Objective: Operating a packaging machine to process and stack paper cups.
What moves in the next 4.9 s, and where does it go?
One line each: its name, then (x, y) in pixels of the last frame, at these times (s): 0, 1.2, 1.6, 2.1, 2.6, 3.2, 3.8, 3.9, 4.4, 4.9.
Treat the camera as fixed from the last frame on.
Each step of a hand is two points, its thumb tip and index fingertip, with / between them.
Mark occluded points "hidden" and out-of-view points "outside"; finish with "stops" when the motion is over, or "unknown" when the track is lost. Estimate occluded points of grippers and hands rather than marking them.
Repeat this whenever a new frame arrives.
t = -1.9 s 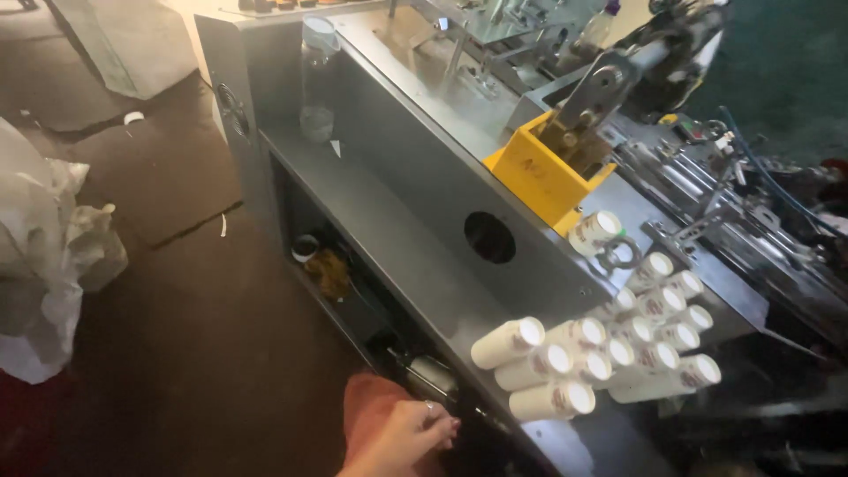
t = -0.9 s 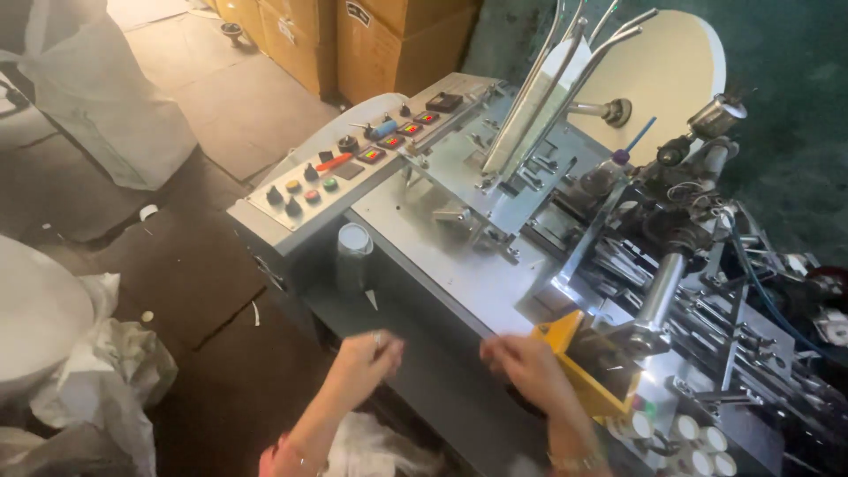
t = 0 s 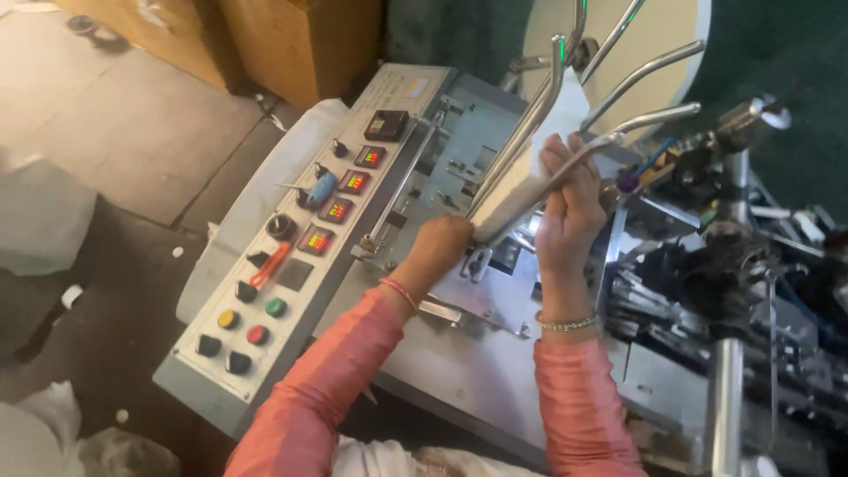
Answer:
left hand: (462, 237)/(462, 237) (517, 183)/(522, 185) (515, 185)/(516, 185) (509, 181)/(522, 178) (507, 182)/(521, 176) (507, 179)/(517, 174) (481, 240)/(481, 241) (481, 243)/(482, 244) (489, 243)/(488, 242) (494, 240)/(495, 238)
right hand: (554, 173)/(543, 153) (480, 244)/(508, 248) (483, 244)/(509, 252) (480, 239)/(507, 248) (481, 239)/(511, 250) (485, 238)/(517, 246) (496, 265)/(516, 259) (497, 266)/(515, 260) (499, 267)/(513, 264) (498, 266)/(509, 264)

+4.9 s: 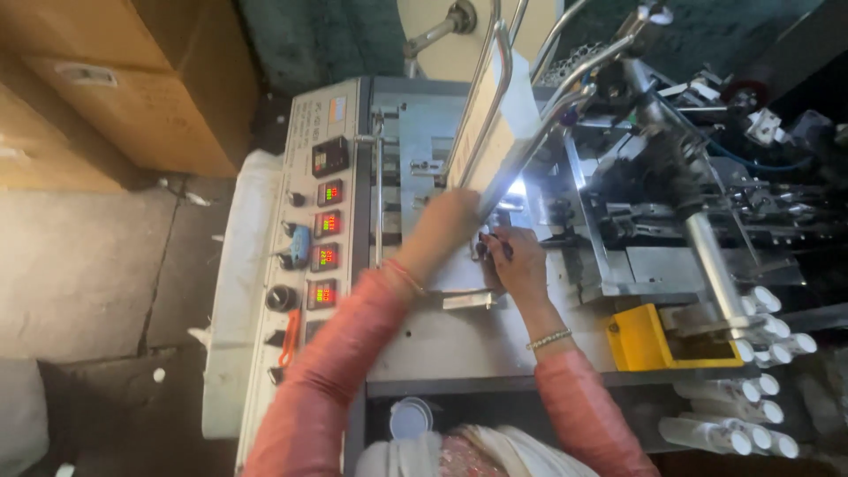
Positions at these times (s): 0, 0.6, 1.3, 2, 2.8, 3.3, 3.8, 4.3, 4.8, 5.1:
clear plastic bottle with blue nozzle: hidden hidden (547, 145) (547, 145) (565, 135) (572, 125) (588, 245) (601, 230) (602, 232) (597, 217)
left hand: (471, 215)/(471, 212) (456, 222)/(445, 224) (442, 291)/(435, 289) (590, 439)/(578, 434) (581, 145)/(564, 133) (588, 137)/(568, 122) (607, 205)/(596, 214) (615, 197)/(615, 205) (613, 200)/(610, 206) (611, 185)/(602, 196)
right hand: (487, 237)/(495, 230) (555, 305)/(550, 303) (555, 344)/(555, 345) outside unknown

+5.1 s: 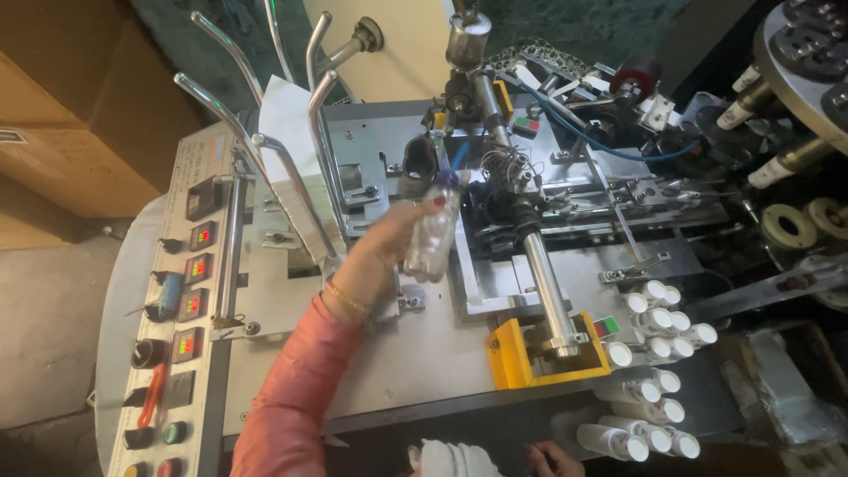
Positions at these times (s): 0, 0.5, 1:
clear plastic bottle with blue nozzle: (432, 233) (417, 136) (442, 160)
left hand: (438, 201)/(443, 210) (429, 143)/(415, 131) (430, 208)/(430, 198)
right hand: (529, 446)/(528, 454) (534, 454)/(533, 458) outside

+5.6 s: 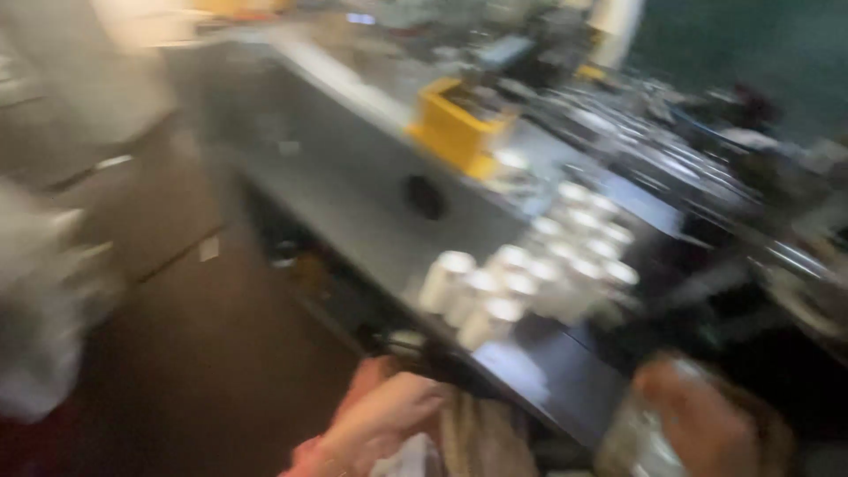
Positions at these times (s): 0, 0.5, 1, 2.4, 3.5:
tall stack of white paper cups: hidden hidden hidden (570, 354) (564, 336)
right hand: (664, 394)/(655, 384) outside outside (552, 366)/(560, 332) (545, 356)/(556, 334)

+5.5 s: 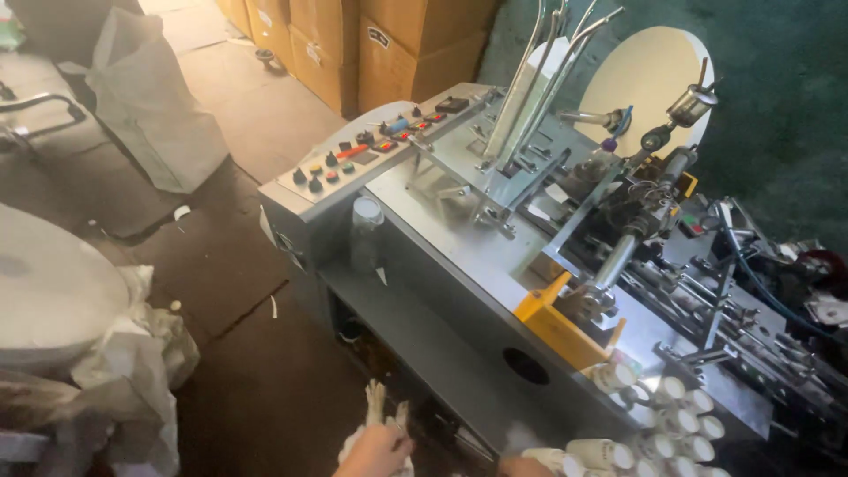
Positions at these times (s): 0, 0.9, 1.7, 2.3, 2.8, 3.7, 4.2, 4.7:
left hand: (409, 440)/(403, 435) (474, 165)/(472, 167) (487, 168)/(486, 170) (488, 169)/(489, 170) (487, 167)/(487, 169) (484, 158)/(485, 159) (451, 224)/(450, 227) (429, 298)/(428, 297)
right hand: (497, 470)/(495, 465) (519, 164)/(519, 166) (510, 172)/(516, 178) (518, 177)/(517, 169) (513, 228)/(515, 223) (502, 271)/(504, 263) stops

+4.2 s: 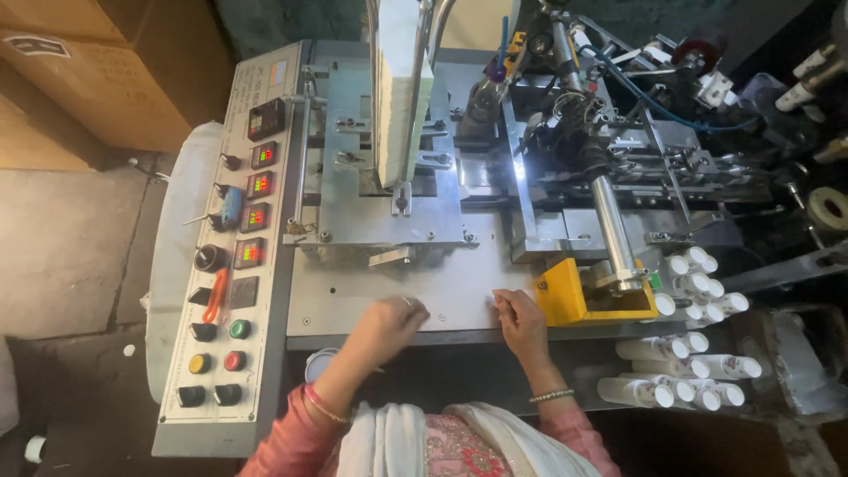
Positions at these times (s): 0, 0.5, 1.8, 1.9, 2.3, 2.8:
left hand: (424, 316)/(421, 314) (463, 396)/(458, 392) outside outside outside outside
right hand: (501, 301)/(496, 292) (500, 302)/(499, 297) outside outside outside outside

